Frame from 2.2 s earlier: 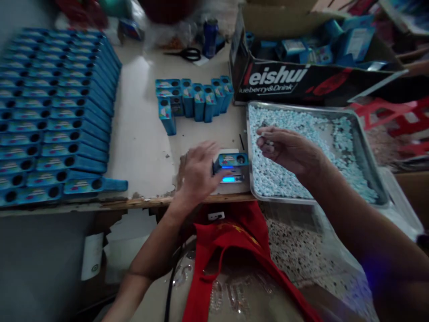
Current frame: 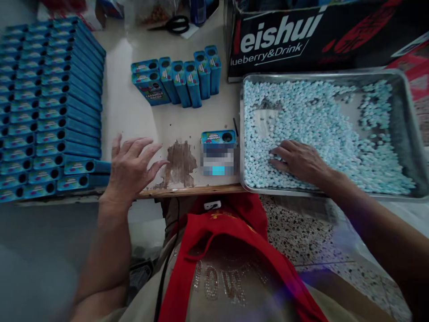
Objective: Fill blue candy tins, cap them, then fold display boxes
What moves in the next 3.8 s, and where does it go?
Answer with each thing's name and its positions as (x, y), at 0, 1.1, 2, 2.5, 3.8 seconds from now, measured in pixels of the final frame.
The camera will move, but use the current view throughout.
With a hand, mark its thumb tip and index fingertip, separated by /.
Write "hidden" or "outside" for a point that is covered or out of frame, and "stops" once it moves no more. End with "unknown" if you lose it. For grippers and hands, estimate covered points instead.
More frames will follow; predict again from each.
blue candy tin: (219, 140) (220, 141) (241, 130) (210, 147) (208, 150)
left hand: (170, 162)/(165, 150) (222, 149)/(214, 132) (245, 136)/(239, 121) (217, 156)/(207, 138) (160, 147)/(156, 149)
right hand: (272, 162)/(273, 160) (284, 100)/(284, 121) (339, 52)/(320, 76) (284, 142)/(283, 139) (264, 158)/(270, 161)

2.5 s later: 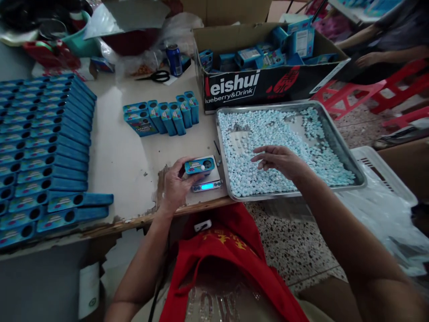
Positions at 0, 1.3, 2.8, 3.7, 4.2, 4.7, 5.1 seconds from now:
blue candy tin: (199, 167) (198, 169) (232, 149) (203, 168) (203, 168) (203, 168) (199, 164)
left hand: (206, 174)/(195, 160) (156, 171)/(152, 173) (224, 148)/(235, 140) (170, 181)/(159, 169) (164, 185)/(150, 171) (178, 181)/(170, 169) (202, 169)/(203, 156)
right hand: (257, 156)/(256, 154) (245, 170)/(250, 172) (247, 144)/(242, 144) (232, 147)/(234, 153) (210, 162)/(215, 160) (209, 164)/(207, 160) (222, 141)/(223, 138)

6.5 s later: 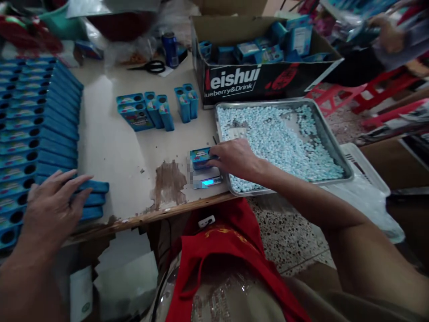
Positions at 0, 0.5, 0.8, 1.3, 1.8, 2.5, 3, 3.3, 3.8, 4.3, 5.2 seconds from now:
blue candy tin: (88, 187) (76, 188) stops
blue candy tin: (203, 158) (209, 159) (209, 159) (209, 159) (209, 159) (239, 141) (237, 141) (199, 160) (202, 163) stops
handful of pale blue candies: hidden hidden hidden hidden (260, 147) (271, 122) hidden hidden hidden hidden hidden
left hand: (93, 186)/(97, 176) (92, 189)/(70, 171) (39, 215)/(12, 207) (157, 179)/(156, 170) (168, 179)/(166, 169) (245, 148)/(243, 132) (240, 148)/(238, 134) (205, 165)/(198, 152) (172, 175)/(160, 162) (164, 179)/(154, 167) (188, 178)/(176, 160)
right hand: (209, 163)/(213, 160) (245, 180)/(236, 164) (242, 172)/(246, 171) (256, 146)/(254, 144) (254, 139)/(258, 146) (278, 85)/(253, 98) (285, 100)/(272, 111) (252, 151)/(253, 150) (220, 154)/(219, 152) (212, 154)/(211, 151) (216, 145)/(214, 145)

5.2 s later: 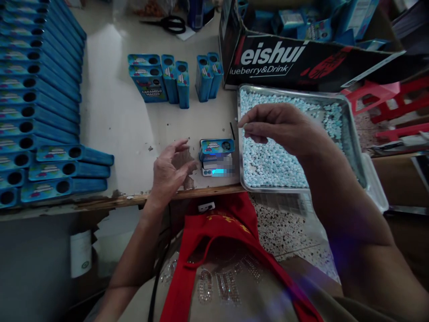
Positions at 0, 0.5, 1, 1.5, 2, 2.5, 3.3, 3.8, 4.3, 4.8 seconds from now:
blue candy tin: (217, 148) (250, 130) (232, 130) (220, 145) (220, 145) (220, 145) (225, 145) (73, 128) (94, 146) (86, 143)
blue candy tin: (183, 84) (183, 84) (183, 84) (183, 84) (183, 84) (183, 84) (183, 84) (181, 94) (216, 140) (227, 143)
left hand: (199, 162)/(188, 141) (243, 141)/(257, 136) (228, 140)/(224, 124) (210, 154)/(196, 136) (189, 153)/(181, 143) (199, 156)/(192, 146) (224, 155)/(223, 135) (77, 131)/(82, 112) (104, 149)/(104, 136) (134, 144)/(131, 112)
right hand: (243, 131)/(240, 131) (269, 121)/(257, 130) (263, 130)/(258, 130) (270, 130)/(266, 131) (273, 131)/(270, 130) (268, 134)/(268, 138) (238, 124)/(234, 130) (188, 91)/(186, 89) (215, 142)/(226, 143) (267, 164)/(273, 143)

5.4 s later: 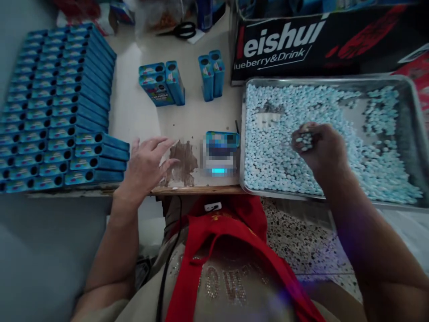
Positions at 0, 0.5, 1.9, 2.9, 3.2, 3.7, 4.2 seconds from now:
blue candy tin: (223, 142) (223, 142) (221, 142) (220, 145) (236, 141) (239, 130) (216, 143)
left hand: (179, 157)/(178, 143) (190, 159)/(195, 146) (210, 139)/(211, 136) (198, 146)/(188, 124) (232, 147)/(240, 135) (235, 135)/(237, 122) (221, 148)/(213, 134)

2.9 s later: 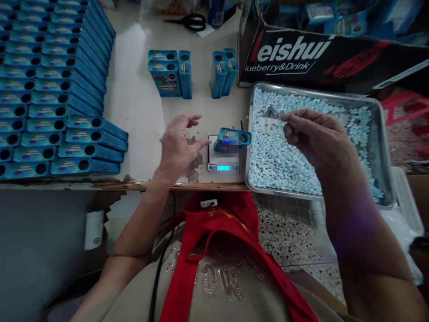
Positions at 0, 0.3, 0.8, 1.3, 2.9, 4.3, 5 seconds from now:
blue candy tin: (233, 140) (251, 137) (255, 127) (235, 138) (107, 115) (95, 108) (95, 108)
blue candy tin: (186, 74) (186, 74) (186, 74) (186, 74) (229, 141) (234, 140) (234, 139)
left hand: (210, 140)/(203, 117) (245, 144)/(254, 133) (249, 132)/(252, 120) (235, 143)/(226, 129) (114, 117)/(109, 89) (225, 152)/(220, 128) (232, 145)/(235, 131)
right hand: (281, 121)/(281, 123) (279, 127)/(274, 130) (271, 134)/(271, 133) (252, 138)/(242, 133) (242, 143)/(244, 140) (267, 143)/(266, 147) (253, 108)/(248, 119)

